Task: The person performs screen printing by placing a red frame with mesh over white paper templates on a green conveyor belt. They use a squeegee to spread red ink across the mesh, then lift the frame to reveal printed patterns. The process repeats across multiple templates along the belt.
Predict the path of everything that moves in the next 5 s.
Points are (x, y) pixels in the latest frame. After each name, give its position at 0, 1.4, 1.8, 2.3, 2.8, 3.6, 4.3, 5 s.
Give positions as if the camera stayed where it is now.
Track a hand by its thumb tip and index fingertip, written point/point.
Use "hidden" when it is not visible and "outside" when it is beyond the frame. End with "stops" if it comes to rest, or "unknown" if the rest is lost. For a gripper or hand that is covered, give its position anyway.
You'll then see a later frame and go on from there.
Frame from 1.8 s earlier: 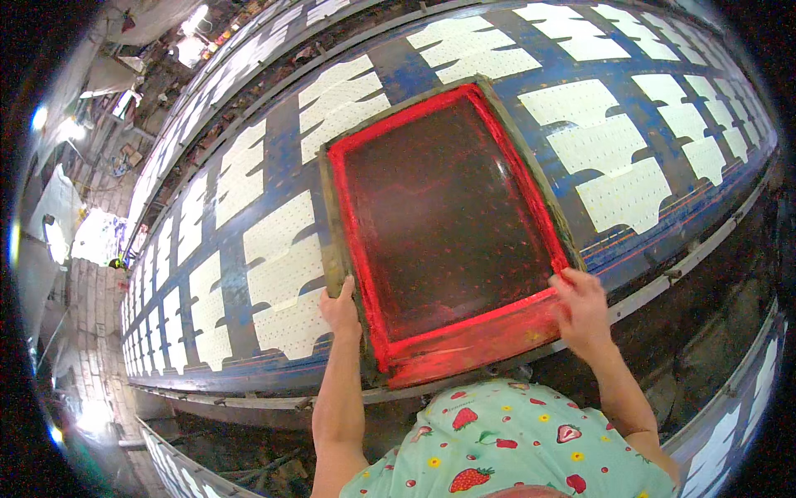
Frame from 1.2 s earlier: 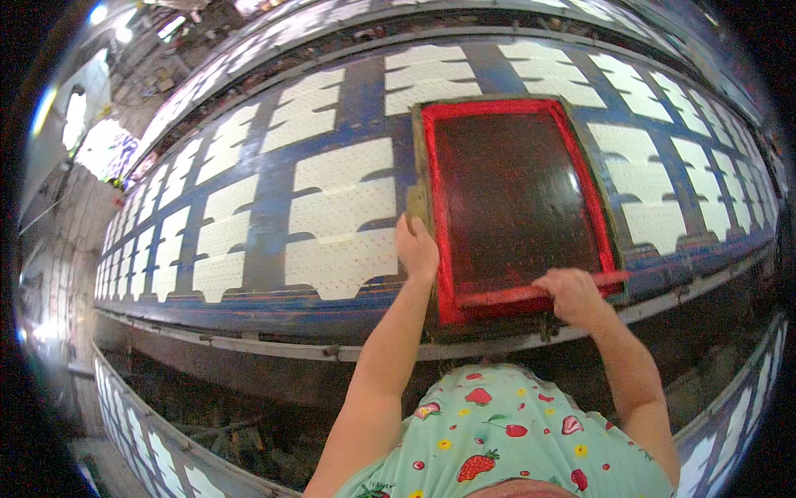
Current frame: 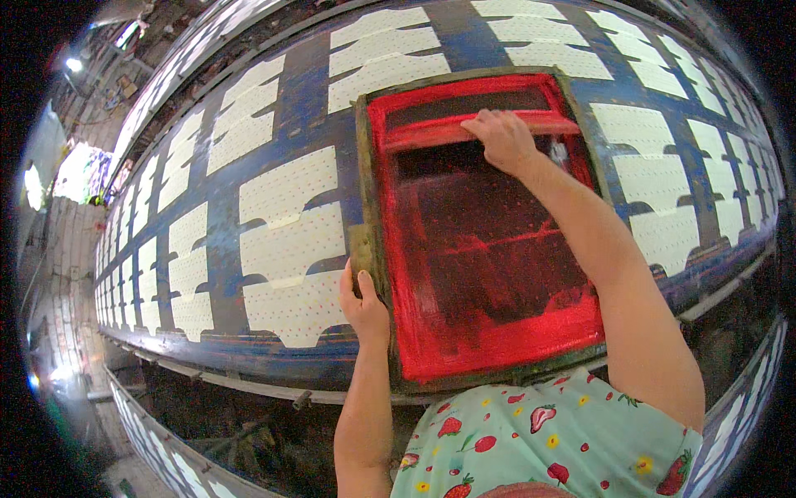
red-edged screen printing frame: (485, 218) (487, 232) (497, 232) (509, 238) (500, 223) (568, 211) (660, 192) (640, 196)
red ink-stained squeegee: (480, 129) (519, 281) (521, 350) (513, 349) (516, 352) (579, 341) (667, 306) (687, 304)
left hand: (362, 271)/(355, 258) (365, 255)/(349, 244) (385, 255)/(359, 243) (366, 253)/(348, 259) (363, 259)/(351, 256) (410, 243)/(393, 234) (582, 224)/(565, 216) (591, 221)/(578, 216)
right hand: (480, 132)/(468, 127) (524, 286)/(513, 277) (512, 362)/(515, 346) (605, 327)/(610, 311) (607, 307)/(605, 296) (660, 283)/(655, 275) (703, 265)/(699, 259) (690, 311)/(687, 300)

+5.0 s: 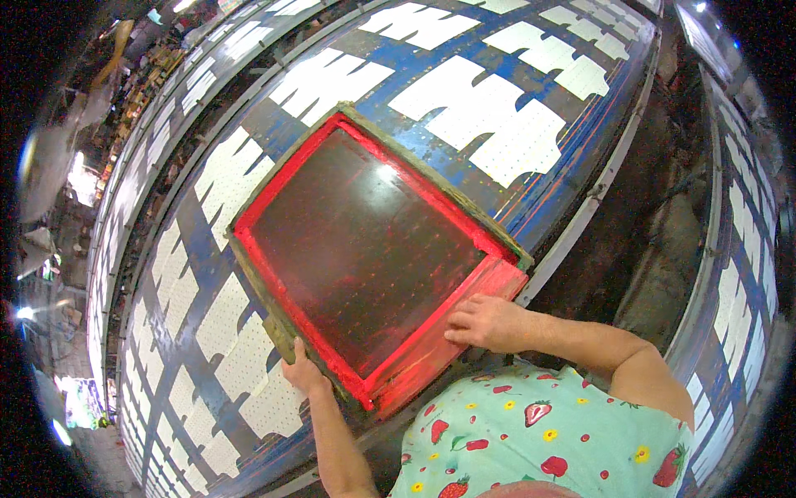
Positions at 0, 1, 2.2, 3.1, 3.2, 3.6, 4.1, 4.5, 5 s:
red-edged screen printing frame: (364, 251) (355, 264) (354, 253) (357, 265) (356, 265) (366, 257) (368, 250) (367, 251) (372, 231)
red ink-stained squeegee: (450, 339) (415, 309) (294, 175) (432, 299) (437, 314) (448, 337) (442, 335) (448, 337) (459, 319)
left hand: (296, 338)/(293, 336) (292, 337)/(285, 334) (292, 359)/(291, 351) (290, 338)/(282, 333) (289, 336)/(281, 333) (295, 329)/(284, 336) (289, 336)/(284, 349) (294, 339)/(291, 344) (292, 332)/(288, 330)
right hand: (466, 341)/(448, 335) (420, 312)/(400, 308) (296, 174)/(288, 175) (433, 305)/(415, 305) (442, 316)/(423, 315) (444, 371)/(433, 344) (503, 243)/(498, 227) (501, 237)/(496, 239) (515, 202)/(512, 208)

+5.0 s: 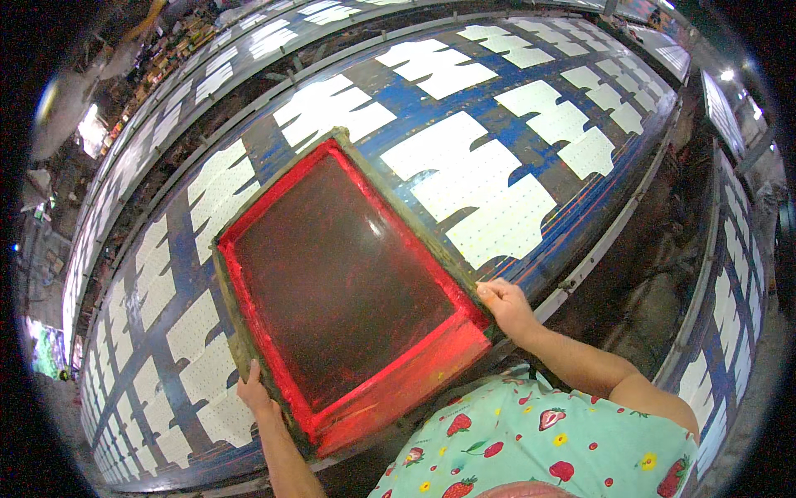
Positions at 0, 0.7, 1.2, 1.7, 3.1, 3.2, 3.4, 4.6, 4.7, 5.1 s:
red-edged screen printing frame: (338, 289) (459, 194) (479, 185) (469, 199) (471, 199) (469, 196) (466, 192) (478, 201) (477, 199) (469, 203)
red ink-stained squeegee: (404, 386) (530, 290) (543, 273) (548, 264) (432, 137) (428, 132) (413, 122) (534, 248) (540, 262) (553, 270)
left hand: (254, 361)/(251, 356) (379, 279)/(368, 277) (398, 266)/(388, 266) (402, 260)/(393, 266) (401, 271)/(388, 267) (402, 272)/(389, 268) (402, 274)/(389, 271) (394, 259)/(376, 260) (398, 254)/(374, 260) (396, 256)/(379, 267)
right hand: (479, 289)/(477, 291) (567, 219)/(562, 221) (578, 213)/(575, 206) (561, 271)/(548, 266) (441, 135)/(423, 135) (436, 130)/(418, 131) (421, 115)/(402, 117) (536, 252)/(523, 252) (541, 265)/(530, 262) (561, 291)/(552, 274)

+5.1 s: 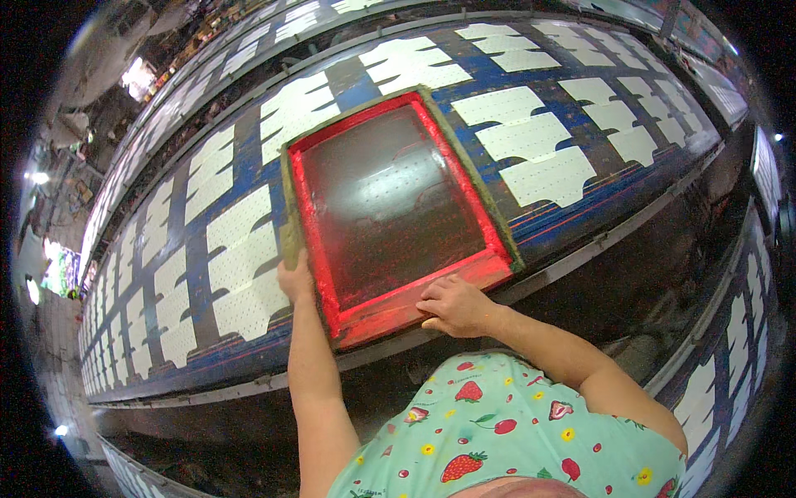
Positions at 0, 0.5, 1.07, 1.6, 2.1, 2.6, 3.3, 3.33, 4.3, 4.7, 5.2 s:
red-edged screen printing frame: (392, 212) (392, 208) (393, 205) (458, 171) (523, 154) (526, 154) (527, 143) stops
red ink-stained squeegee: (427, 301) (425, 305) (429, 308) (504, 263) (573, 239) (576, 232) (583, 213) (584, 214) (509, 111) (488, 81) (496, 91)
left hand: (302, 249)/(292, 255) (297, 253)/(292, 263) (298, 258)/(296, 261) (357, 217)/(352, 221) (456, 190)/(446, 193) (467, 188)/(455, 198) (470, 181)/(450, 181) (469, 181)/(449, 180) (461, 192)/(449, 190) stops
right hand: (426, 325)/(426, 305) (508, 249)/(505, 241) (518, 242)/(511, 239) (567, 208)/(566, 203) (611, 198)/(609, 194) (616, 215)/(609, 195) (597, 215)/(580, 210) (599, 216)/(582, 211) (521, 112)/(501, 107) (497, 80)/(478, 77) (501, 94)/(487, 92)

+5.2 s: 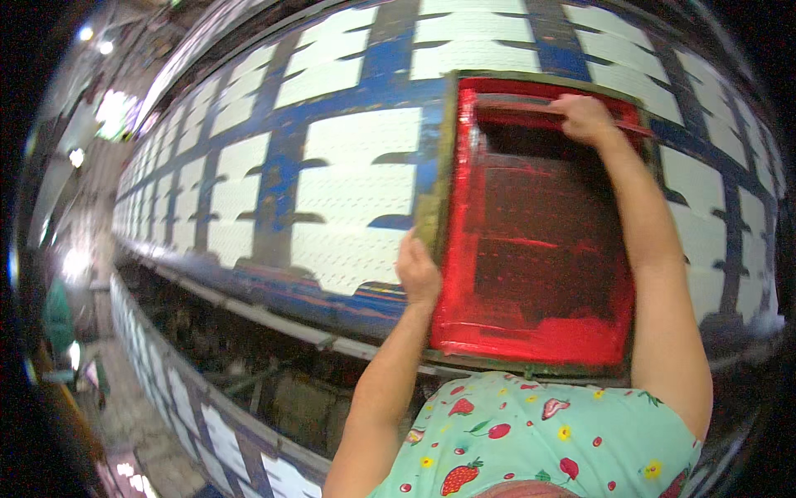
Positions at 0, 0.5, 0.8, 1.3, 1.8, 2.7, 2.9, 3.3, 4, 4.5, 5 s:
red-edged screen printing frame: (547, 218) (544, 229) (545, 235) (549, 226) (556, 227) (603, 229) (644, 228) (689, 241) (682, 241) (694, 253) (691, 261)
red ink-stained squeegee: (566, 113) (564, 259) (544, 334) (535, 361) (523, 344) (573, 349) (619, 346) (665, 354) (684, 356) (686, 341) (683, 352)
left hand: (416, 239)/(414, 228) (421, 227)/(416, 216) (426, 222)/(416, 211) (436, 221)/(415, 214) (423, 218)/(413, 214) (461, 218)/(452, 211) (529, 224)/(513, 216) (620, 255)/(608, 247) (633, 253)/(614, 249) (638, 247)/(613, 239) (632, 250)/(619, 234)
right hand: (569, 122)/(554, 108) (566, 262)/(550, 249) (548, 339)/(536, 324) (529, 378)/(541, 355) (615, 333)/(616, 324) (664, 322)/(661, 315) (687, 320)/(685, 312) (708, 325)/(706, 320) (695, 364)/(699, 351) (690, 346)/(685, 336) (690, 354)/(687, 342)

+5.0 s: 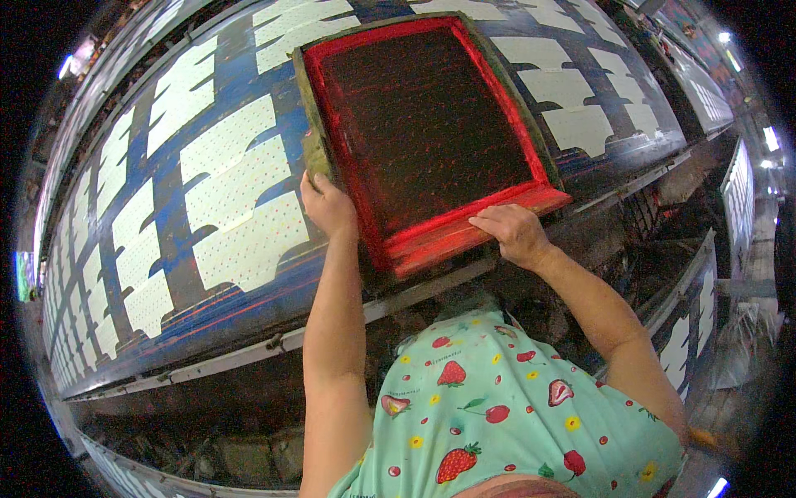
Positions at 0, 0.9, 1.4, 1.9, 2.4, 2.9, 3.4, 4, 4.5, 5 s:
red-edged screen printing frame: (423, 137) (419, 127) (419, 129) (421, 131) (426, 135) (423, 134) (431, 130) (433, 125) (501, 96) (554, 96)
red ink-stained squeegee: (480, 232) (392, 48) (389, 39) (423, 103) (475, 216) (490, 233) (465, 240) (478, 241) (547, 199) (597, 189)
left hand: (318, 174)/(306, 171) (309, 196)/(305, 192) (308, 198)/(308, 196) (306, 186)/(304, 184) (320, 171)/(301, 174) (324, 170)/(301, 179) (311, 175)/(296, 191) (316, 183)/(308, 190) (396, 131)/(382, 136) (504, 119)/(493, 118)
right hand: (495, 229)/(476, 218) (395, 48)/(383, 47) (395, 36)/(379, 34) (436, 101)/(417, 100) (482, 212)/(465, 207) (497, 258)/(493, 233) (544, 189)/(540, 180) (553, 178)/(549, 189) (591, 152)/(585, 159) (618, 153)/(613, 157)

